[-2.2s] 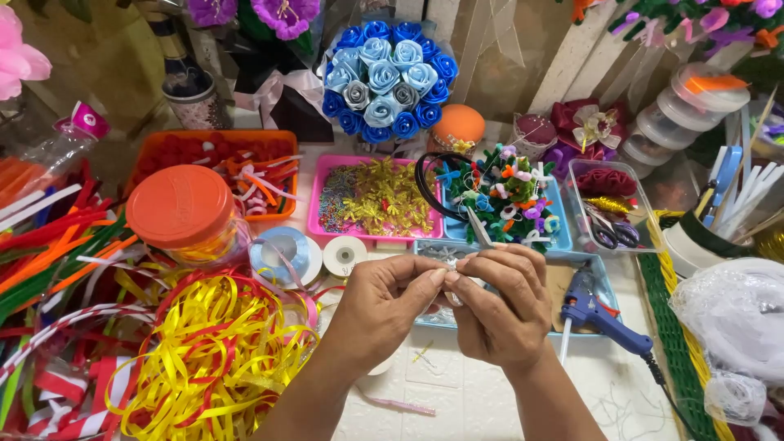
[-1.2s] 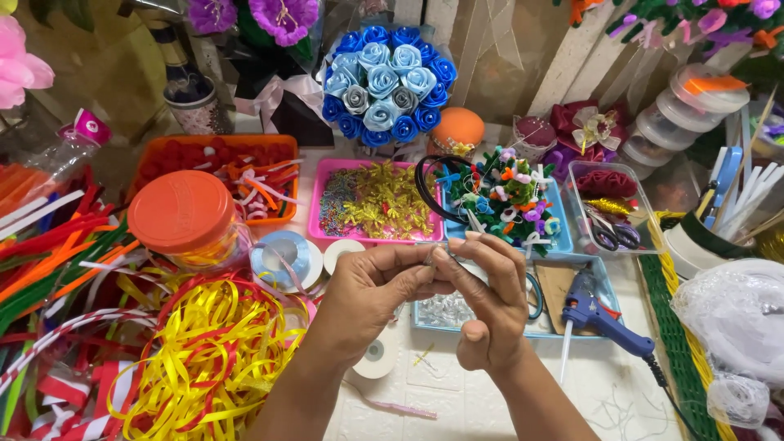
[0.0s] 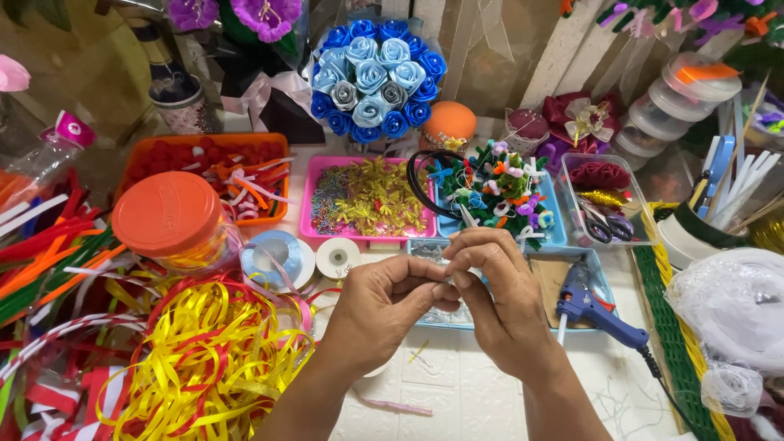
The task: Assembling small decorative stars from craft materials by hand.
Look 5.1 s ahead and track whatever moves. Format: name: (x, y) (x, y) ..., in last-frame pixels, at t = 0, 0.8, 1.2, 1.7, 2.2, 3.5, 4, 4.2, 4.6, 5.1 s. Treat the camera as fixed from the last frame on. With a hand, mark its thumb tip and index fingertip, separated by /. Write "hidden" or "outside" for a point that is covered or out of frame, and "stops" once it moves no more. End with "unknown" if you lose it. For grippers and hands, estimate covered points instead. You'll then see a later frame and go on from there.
left hand: (446, 287)/(450, 278) (445, 291)/(448, 282) (446, 286)/(449, 278) (451, 284)/(459, 276) (450, 288)/(460, 282) (447, 291)/(455, 290) stops
right hand: (461, 269)/(453, 273) (452, 273)/(455, 278) (458, 266)/(463, 273) (456, 265)/(464, 273) (459, 271)/(465, 285) (457, 280)/(445, 277) (450, 274)/(455, 287) (454, 271)/(455, 284) (455, 270)/(449, 278) (446, 275)/(454, 288)

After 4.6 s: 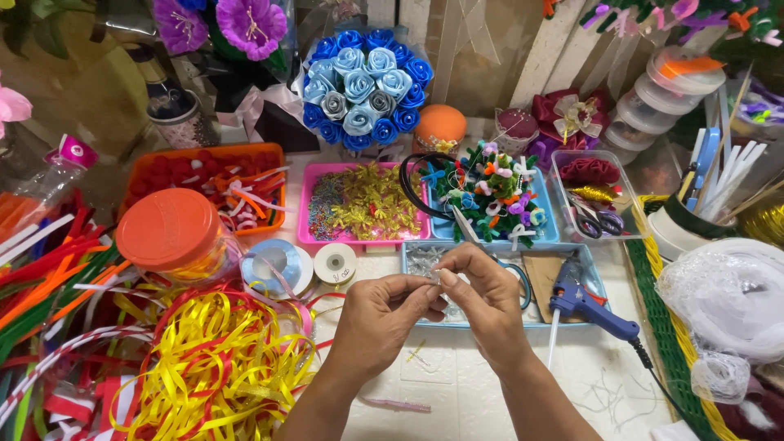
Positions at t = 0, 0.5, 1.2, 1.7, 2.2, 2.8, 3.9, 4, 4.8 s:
small silver ribbon piece: (435, 278) (432, 284) (455, 286) (449, 289) (443, 296) (437, 299) (411, 278) (411, 278) (425, 288)
left hand: (438, 288)/(446, 289) (439, 292)/(448, 293) (451, 310)/(456, 285) (449, 300)/(455, 312) (445, 297)/(454, 316) (438, 290)/(449, 302) (418, 288)/(428, 270) (419, 291)/(427, 267) (434, 301)/(439, 285)
right hand: (443, 272)/(438, 280) (435, 277)/(443, 290) (464, 262)/(462, 272) (456, 273)/(454, 278) (459, 277)/(458, 282) (451, 293)/(448, 297) (440, 334)/(415, 281) (459, 338)/(416, 280) (442, 282)/(437, 282)

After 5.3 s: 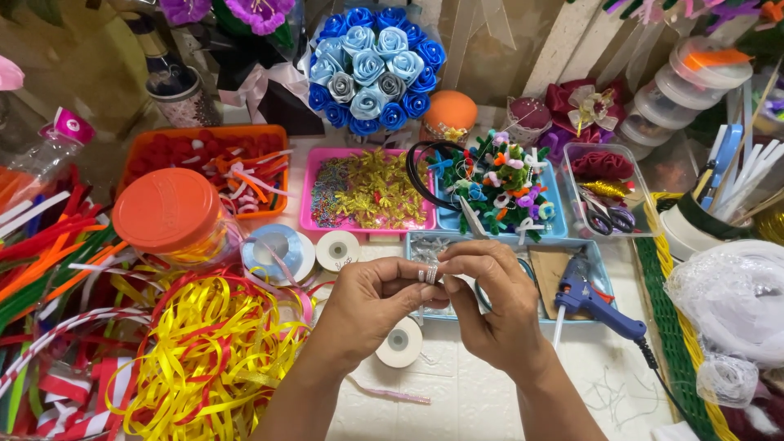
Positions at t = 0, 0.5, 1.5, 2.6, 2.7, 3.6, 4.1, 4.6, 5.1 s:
small silver ribbon piece: (429, 276) (432, 282) (438, 288) (439, 277) (438, 277) (443, 274) (444, 282) (448, 285) (452, 297)
left hand: (435, 290)/(439, 277) (439, 294)/(447, 281) (438, 302)/(432, 228) (437, 286)/(445, 278) (435, 286)/(441, 282) (437, 285)/(443, 283) (441, 290)/(445, 290) (444, 287)/(445, 293) (448, 300)/(451, 302)
right hand: (453, 275)/(445, 271) (448, 278)/(447, 280) (439, 291)/(438, 281) (445, 275)/(445, 281) (443, 275)/(440, 276) (455, 273)/(451, 267) (456, 276)/(455, 276) (456, 275)/(461, 282) (460, 286)/(459, 294)

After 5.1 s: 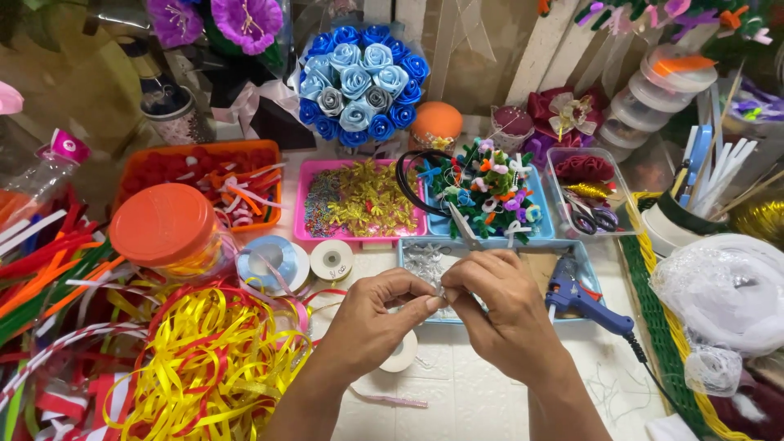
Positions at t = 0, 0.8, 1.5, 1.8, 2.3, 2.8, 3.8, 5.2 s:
small silver ribbon piece: (442, 298) (443, 299) (445, 297) (443, 312) (446, 320) (438, 278) (443, 273) (449, 282)
left hand: (439, 300)/(442, 303) (435, 303)/(437, 306) (439, 307)/(442, 307) (445, 318)/(455, 320) (456, 325)/(457, 327) (432, 286)/(432, 286) (436, 287)/(448, 282) (452, 291)/(452, 316)
right hand: (450, 286)/(448, 294) (455, 297)/(451, 302) (456, 300)/(448, 271) (446, 315)/(440, 302) (445, 322)/(455, 322) (455, 294)/(443, 266) (438, 273)/(440, 277) (455, 270)/(455, 273)

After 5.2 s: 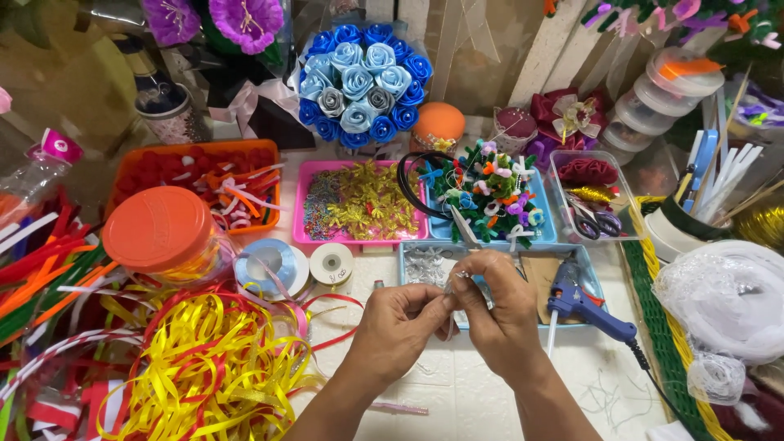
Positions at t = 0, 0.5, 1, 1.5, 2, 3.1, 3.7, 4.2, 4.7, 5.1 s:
small silver ribbon piece: (452, 289) (441, 298) (434, 291) (431, 276) (424, 277) (435, 263) (432, 282) (434, 271) stops
left hand: (454, 298)/(455, 323) (442, 291)/(449, 310) (429, 287)/(448, 288) (425, 285)/(444, 277) (414, 275)/(425, 269) (427, 276)/(441, 267) (427, 275)/(442, 272) (438, 279)/(443, 260) (430, 273)/(435, 264) (433, 278)/(440, 267)
right hand: (459, 278)/(458, 280) (454, 294)/(448, 298) (442, 302)/(434, 295) (439, 298)/(428, 286) (469, 333)/(419, 276) (429, 285)/(400, 267) (442, 283)/(412, 272) (441, 278)/(423, 291) (438, 280)/(414, 283) (440, 281)/(424, 283)

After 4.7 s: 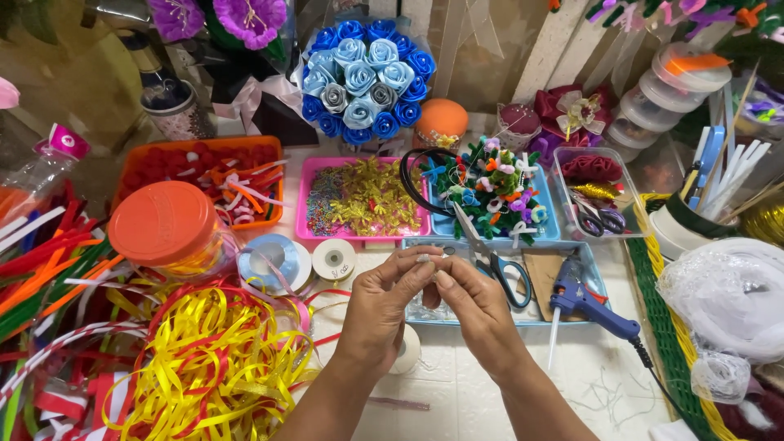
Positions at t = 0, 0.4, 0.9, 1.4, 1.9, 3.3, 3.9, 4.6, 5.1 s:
small silver ribbon piece: (430, 260) (431, 263) (431, 260) (423, 268) (447, 284) (446, 299) (435, 267) (404, 247) (416, 260)
left hand: (432, 268)/(437, 260) (435, 274)/(442, 262) (430, 269)/(436, 258) (414, 262)/(419, 254) (447, 293)/(455, 287) (455, 297)/(464, 301) (436, 273)/(436, 267) (405, 249)/(407, 240) (414, 253)/(420, 247)
right hand: (440, 275)/(416, 278) (442, 277)/(426, 279) (438, 279)/(426, 295) (445, 281)/(437, 294) (465, 276)/(446, 267) (458, 287)/(447, 286) (457, 281)/(459, 287) (414, 286)/(403, 273) (416, 277)/(418, 270)

